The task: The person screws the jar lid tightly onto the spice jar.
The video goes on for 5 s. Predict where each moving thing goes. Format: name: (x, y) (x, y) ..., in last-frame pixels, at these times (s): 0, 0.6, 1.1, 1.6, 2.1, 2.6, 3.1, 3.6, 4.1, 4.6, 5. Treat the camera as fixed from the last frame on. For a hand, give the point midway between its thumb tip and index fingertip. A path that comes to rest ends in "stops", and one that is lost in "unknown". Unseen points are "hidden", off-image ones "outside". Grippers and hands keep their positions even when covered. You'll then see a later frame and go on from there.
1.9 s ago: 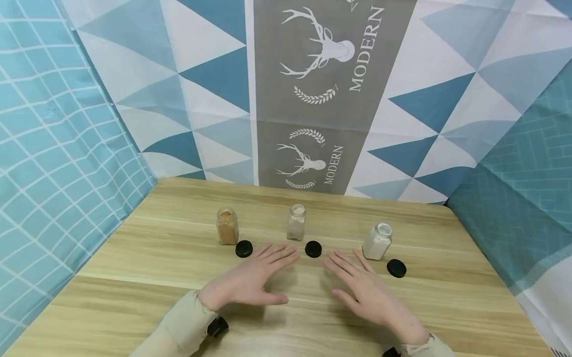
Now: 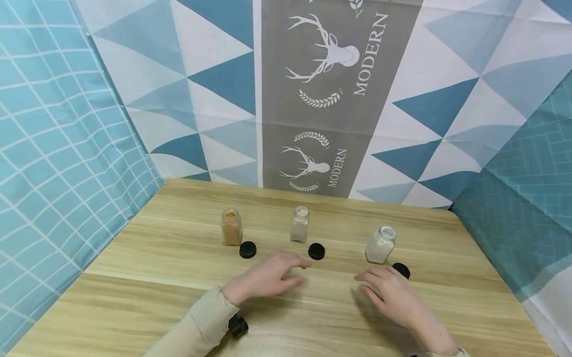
left hand: (303, 275) (305, 275) (311, 273) (314, 271) (319, 268) (326, 266) (336, 263) (343, 263) (347, 261) (353, 256) (357, 254)
right hand: (355, 286) (364, 284) (368, 282) (373, 279) (377, 278) (385, 275) (386, 273) (388, 274) (392, 277) stops

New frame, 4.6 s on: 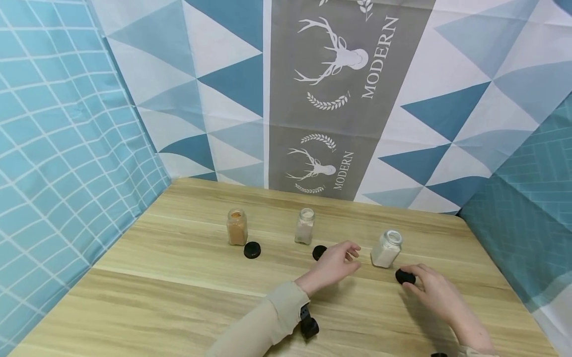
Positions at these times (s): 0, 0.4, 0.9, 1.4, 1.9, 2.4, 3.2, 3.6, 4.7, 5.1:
black round jar lid: (406, 278) (406, 278) (406, 278) (406, 278) (406, 278) (406, 278) (405, 275) (403, 277) (407, 264) (410, 257)
left hand: (358, 259) (363, 257) (364, 251) (368, 252) (372, 249) (377, 244) (376, 246) (377, 249) stops
right hand: (399, 279) (400, 282) (408, 280) (412, 279) (411, 278) (407, 275) (400, 274) (394, 278) (399, 267) (403, 255)

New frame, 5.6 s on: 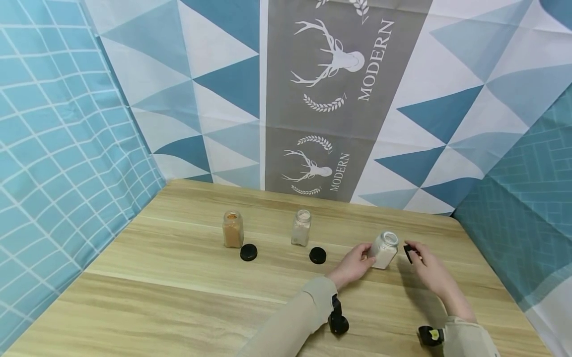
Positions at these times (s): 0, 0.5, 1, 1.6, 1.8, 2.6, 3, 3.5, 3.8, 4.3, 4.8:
black round jar lid: (409, 254) (408, 251) (410, 248) (415, 240) (416, 238) (412, 238) (411, 236) (410, 234) (409, 234) (406, 234) (402, 235)
right hand: (407, 247) (407, 242) (412, 239) (421, 240) (420, 235) (415, 232) (413, 232) (411, 230) (411, 230) (407, 232) (403, 232)

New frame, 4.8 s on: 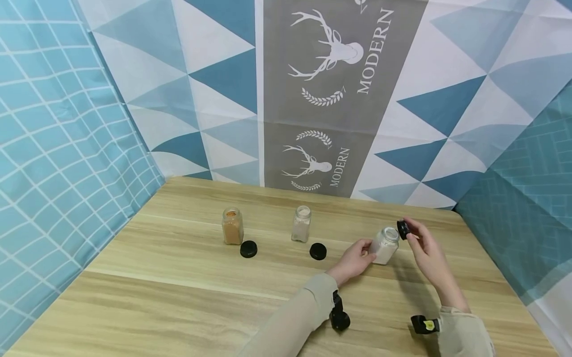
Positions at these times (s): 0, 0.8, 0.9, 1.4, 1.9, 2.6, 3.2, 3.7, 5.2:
black round jar lid: (403, 230) (399, 230) (399, 230) (395, 230) (394, 232) stops
right hand: (404, 227) (399, 227) (399, 228) (394, 231) (392, 232) (388, 233) (386, 235) (385, 235) (392, 235)

